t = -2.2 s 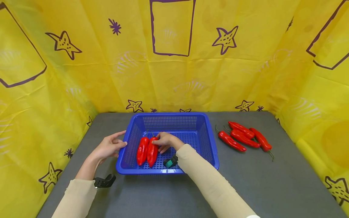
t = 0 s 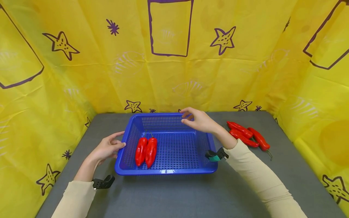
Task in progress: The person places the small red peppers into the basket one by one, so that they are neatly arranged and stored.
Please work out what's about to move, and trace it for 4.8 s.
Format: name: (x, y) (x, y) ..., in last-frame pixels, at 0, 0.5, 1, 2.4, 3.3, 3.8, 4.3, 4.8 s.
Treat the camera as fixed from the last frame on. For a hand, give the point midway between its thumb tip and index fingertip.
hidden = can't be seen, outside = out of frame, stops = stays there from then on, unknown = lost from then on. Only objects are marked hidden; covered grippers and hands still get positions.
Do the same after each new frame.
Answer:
right hand: (179, 117) (202, 113) (219, 119) (226, 135) (225, 138) (224, 138) (224, 137) (225, 132)

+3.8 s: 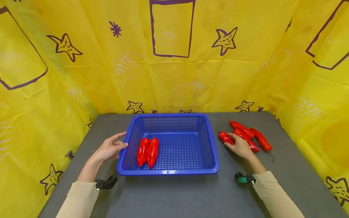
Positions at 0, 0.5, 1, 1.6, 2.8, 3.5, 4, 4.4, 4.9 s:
small red pepper: (230, 142) (230, 140) (230, 137) (229, 132) (216, 120) (204, 119) (196, 121) (189, 123) (179, 129)
right hand: (226, 139) (226, 137) (227, 133) (227, 126) (213, 111) (201, 110) (194, 111) (187, 114) (177, 119)

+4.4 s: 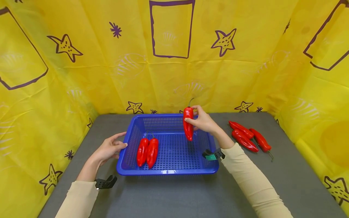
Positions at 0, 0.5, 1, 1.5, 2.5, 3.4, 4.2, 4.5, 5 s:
small red pepper: (188, 124) (179, 129) (172, 134) (169, 139) (166, 147) (163, 151) stops
right hand: (186, 114) (176, 120) (169, 126) (165, 131) (163, 140) (160, 145) (159, 145) (161, 142) (163, 135)

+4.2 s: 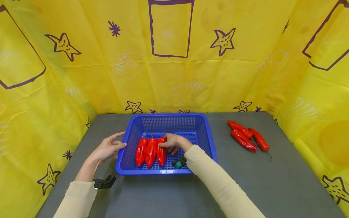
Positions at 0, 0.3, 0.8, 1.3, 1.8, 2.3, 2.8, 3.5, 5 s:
right hand: (159, 145) (160, 141) (163, 134) (165, 127) (176, 118) (193, 116) (214, 116) (236, 123) (243, 134)

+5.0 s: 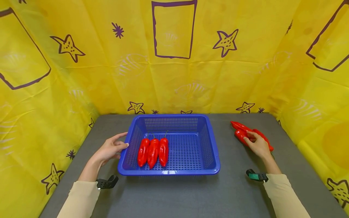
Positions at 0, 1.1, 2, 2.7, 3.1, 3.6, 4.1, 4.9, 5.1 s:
small red pepper: (246, 140) (245, 140) (243, 139) (242, 136) (238, 132) (234, 127) (227, 123) (213, 122) (208, 122)
right hand: (246, 135) (243, 138) (243, 136) (241, 131) (238, 126) (233, 120) (227, 115) (211, 114) (207, 114)

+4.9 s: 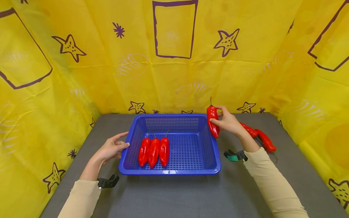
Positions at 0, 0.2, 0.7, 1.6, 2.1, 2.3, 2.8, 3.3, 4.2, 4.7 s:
small red pepper: (213, 122) (209, 122) (201, 124) (189, 129) (184, 133) (183, 134) (180, 137) (177, 142) (175, 150) (174, 151)
right hand: (212, 114) (208, 114) (199, 116) (186, 121) (181, 125) (180, 127) (177, 130) (175, 135) (172, 143) (171, 146)

